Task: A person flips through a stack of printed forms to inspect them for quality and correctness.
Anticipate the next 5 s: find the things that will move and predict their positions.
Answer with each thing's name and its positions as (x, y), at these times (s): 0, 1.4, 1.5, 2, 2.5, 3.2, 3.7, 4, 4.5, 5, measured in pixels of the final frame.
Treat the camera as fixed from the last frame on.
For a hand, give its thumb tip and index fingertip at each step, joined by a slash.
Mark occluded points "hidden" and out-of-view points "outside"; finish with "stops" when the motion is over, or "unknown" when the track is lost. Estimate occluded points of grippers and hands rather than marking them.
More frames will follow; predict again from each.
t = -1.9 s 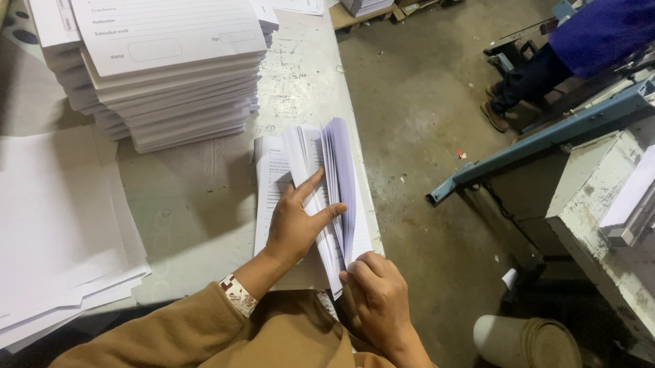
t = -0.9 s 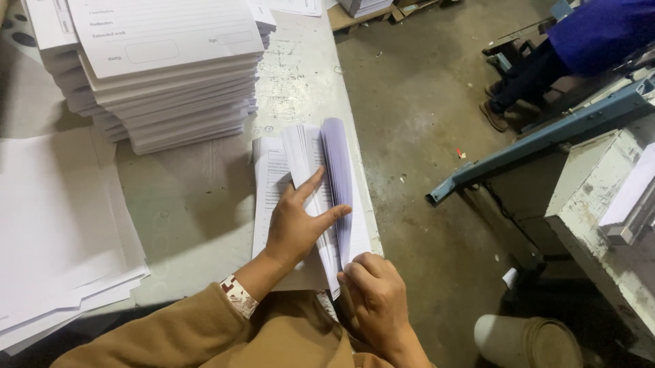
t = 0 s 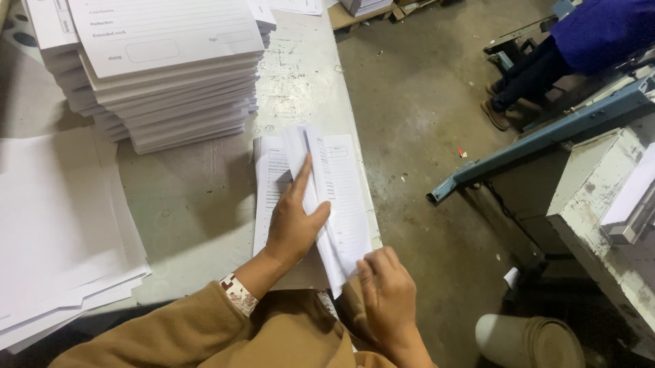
left hand: (326, 203)/(306, 154) (343, 206)/(320, 166) (343, 206)/(320, 166) (324, 202)/(307, 154) (346, 206)/(324, 167) (343, 207)/(320, 166) (323, 201)/(303, 151) (320, 200)/(328, 174) (347, 206)/(325, 166) (343, 204)/(322, 168)
right hand: (362, 265)/(362, 273) (343, 272)/(350, 282) (343, 271)/(350, 282) (360, 262)/(366, 273) (344, 269)/(352, 281) (343, 271)/(349, 281) (362, 259)/(369, 272) (354, 264)/(365, 278) (344, 270)/(350, 281) (343, 271)/(350, 281)

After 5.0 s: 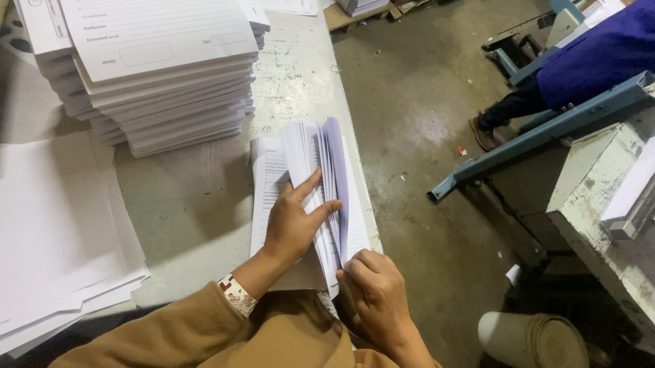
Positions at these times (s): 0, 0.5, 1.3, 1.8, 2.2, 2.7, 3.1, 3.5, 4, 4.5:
left hand: (340, 204)/(319, 167) (320, 197)/(328, 170) (342, 205)/(321, 167) (338, 203)/(319, 166) (324, 202)/(310, 152) (344, 205)/(323, 168) (342, 205)/(322, 167) (340, 205)/(321, 166) (322, 200)/(329, 174) (344, 206)/(323, 167)
right hand: (341, 270)/(348, 280) (359, 259)/(371, 274) (340, 271)/(348, 284) (340, 270)/(349, 283) (360, 259)/(364, 272) (341, 271)/(348, 281) (341, 271)/(347, 281) (342, 268)/(348, 279) (355, 261)/(362, 275) (342, 271)/(348, 282)

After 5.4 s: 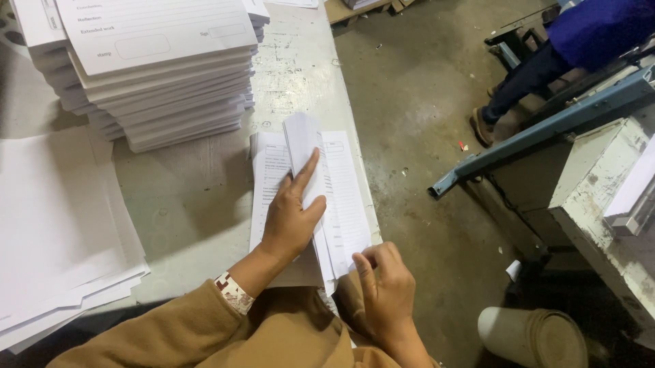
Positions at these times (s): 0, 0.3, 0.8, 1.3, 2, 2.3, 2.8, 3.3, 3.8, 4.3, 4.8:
left hand: (320, 197)/(316, 150) (330, 197)/(326, 168) (344, 203)/(322, 163) (341, 200)/(321, 163) (319, 197)/(316, 147) (319, 196)/(328, 171) (321, 196)/(324, 167) (319, 197)/(323, 167) (320, 198)/(325, 168) (318, 198)/(321, 168) (313, 194)/(324, 163)
right hand: (358, 257)/(362, 266) (356, 259)/(361, 272) (342, 268)/(348, 278) (341, 268)/(348, 277) (352, 266)/(351, 269) (368, 264)/(375, 267) (373, 263)/(378, 271) (372, 261)/(377, 266) (371, 262)/(376, 273) (362, 258)/(371, 274) (349, 261)/(357, 269)

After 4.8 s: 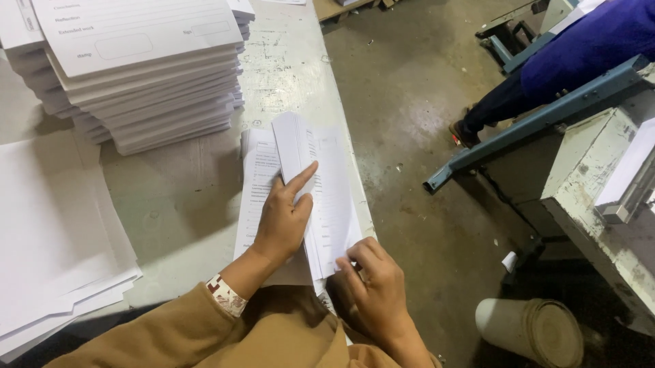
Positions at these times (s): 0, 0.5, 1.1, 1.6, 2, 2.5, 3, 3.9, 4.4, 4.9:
left hand: (303, 193)/(314, 162) (340, 198)/(310, 153) (333, 195)/(308, 151) (326, 194)/(304, 151) (309, 193)/(317, 160) (336, 198)/(311, 155) (332, 198)/(309, 156) (335, 195)/(312, 157) (332, 197)/(309, 156) (330, 195)/(307, 154)
right hand: (341, 259)/(349, 266) (331, 271)/(341, 284) (334, 270)/(342, 285) (332, 269)/(339, 279) (348, 259)/(360, 266) (335, 262)/(339, 275) stops

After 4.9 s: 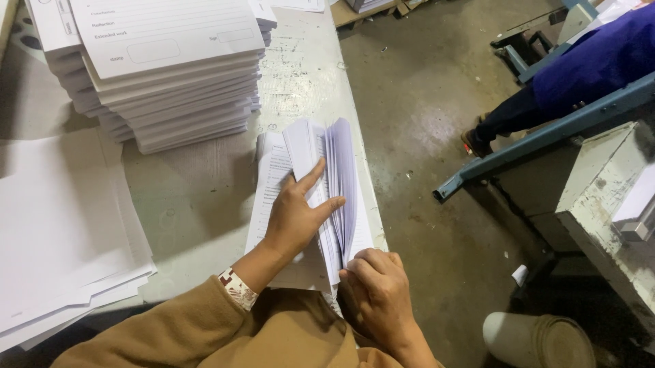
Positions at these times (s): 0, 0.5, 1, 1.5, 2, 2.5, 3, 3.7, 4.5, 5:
bundle of white printed forms: (312, 203) (312, 203) (312, 203) (312, 204) (311, 202) (311, 203) (312, 203) (306, 204) (297, 228) (311, 190)
left hand: (344, 199)/(323, 158) (323, 195)/(329, 164) (348, 203)/(326, 161) (344, 201)/(325, 161) (321, 195)/(332, 164) (348, 204)/(326, 162) (345, 202)/(326, 161) (327, 196)/(321, 158) (235, 219)/(264, 229) (248, 237)/(236, 202)
right hand: (346, 268)/(349, 278) (346, 267)/(356, 277) (346, 266)/(349, 277) (345, 267)/(350, 277) (355, 262)/(366, 271) (346, 267)/(348, 276) (344, 267)/(348, 275) (358, 264)/(364, 271) (343, 274)/(336, 244) (336, 266)/(337, 239)

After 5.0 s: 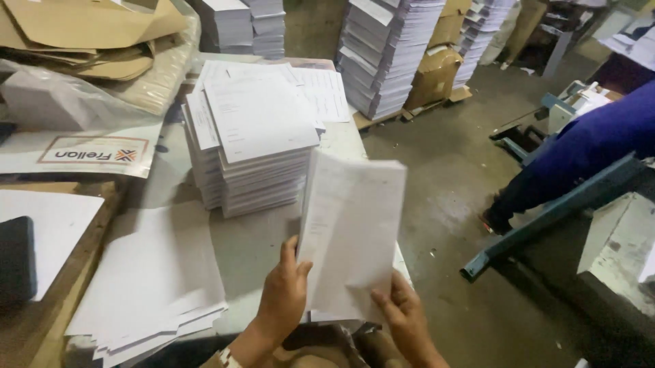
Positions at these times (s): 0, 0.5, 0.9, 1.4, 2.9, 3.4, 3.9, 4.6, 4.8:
bundle of white printed forms: (350, 237) (388, 254) (389, 255) (377, 260) (257, 99) (257, 99) (268, 111) stops
left hand: (308, 265)/(300, 240) (347, 240)/(341, 237) (353, 241)/(338, 232) (374, 213)/(366, 191) (204, 110)/(199, 122) (207, 109)/(195, 117) (199, 125)/(179, 140) (343, 269)/(346, 261) (365, 267)/(367, 260)
right hand: (374, 291)/(373, 272) (405, 266)/(417, 246) (388, 263)/(404, 250) (383, 269)/(396, 251) (379, 291)/(392, 270) unknown

